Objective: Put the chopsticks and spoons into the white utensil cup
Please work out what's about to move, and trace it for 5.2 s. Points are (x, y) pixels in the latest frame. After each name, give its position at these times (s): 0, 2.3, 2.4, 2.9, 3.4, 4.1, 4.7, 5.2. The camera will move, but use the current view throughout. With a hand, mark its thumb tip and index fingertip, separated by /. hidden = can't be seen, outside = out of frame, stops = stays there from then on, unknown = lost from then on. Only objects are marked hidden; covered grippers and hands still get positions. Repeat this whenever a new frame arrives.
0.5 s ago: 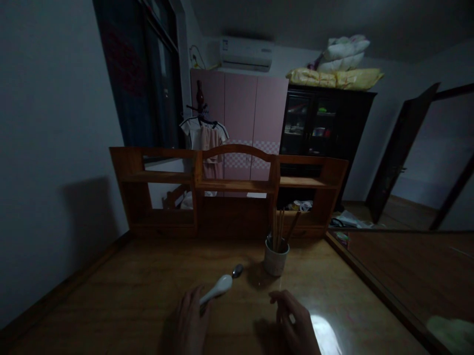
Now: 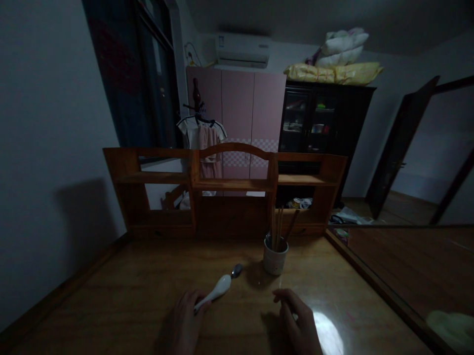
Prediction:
white ceramic spoon: (216, 291) (274, 241) (272, 243) (271, 246) stops
left hand: (203, 299)/(205, 297) (243, 316)/(247, 332) (243, 313)/(248, 332) (239, 315)/(248, 328) (241, 318)/(247, 326) (204, 307)/(204, 305) (214, 311)/(216, 311) unknown
right hand: (284, 304)/(275, 297) (276, 232)/(276, 238) (274, 235)/(275, 242) (272, 243)/(271, 245) (271, 247)/(272, 251) (287, 282)/(279, 273) (286, 315)/(277, 306) (286, 296)/(280, 279)

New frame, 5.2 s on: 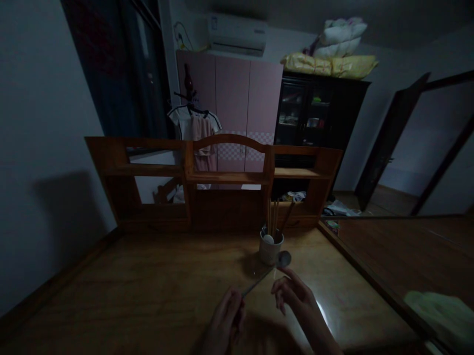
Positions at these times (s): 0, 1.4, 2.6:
long metal spoon: hidden (286, 226) (282, 235)
right hand: (282, 284)/(276, 269) (297, 220)/(299, 216) (286, 232)/(288, 229)

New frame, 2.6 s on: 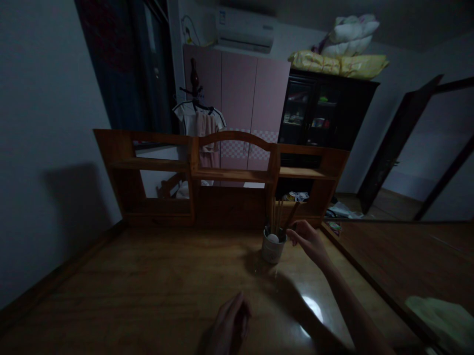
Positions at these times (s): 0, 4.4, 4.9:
right hand: (291, 231)/(293, 228) (322, 248)/(322, 237) (270, 257)/(278, 238)

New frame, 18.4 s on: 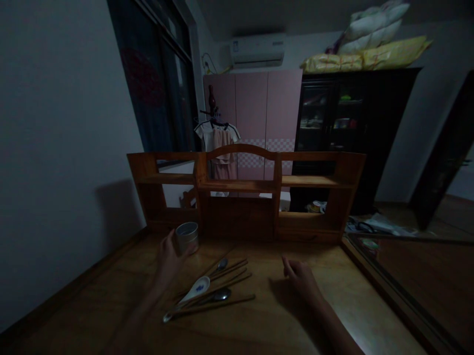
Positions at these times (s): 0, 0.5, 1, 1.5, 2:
white utensil cup: (188, 239) (225, 244) (262, 249) (271, 255) (271, 255)

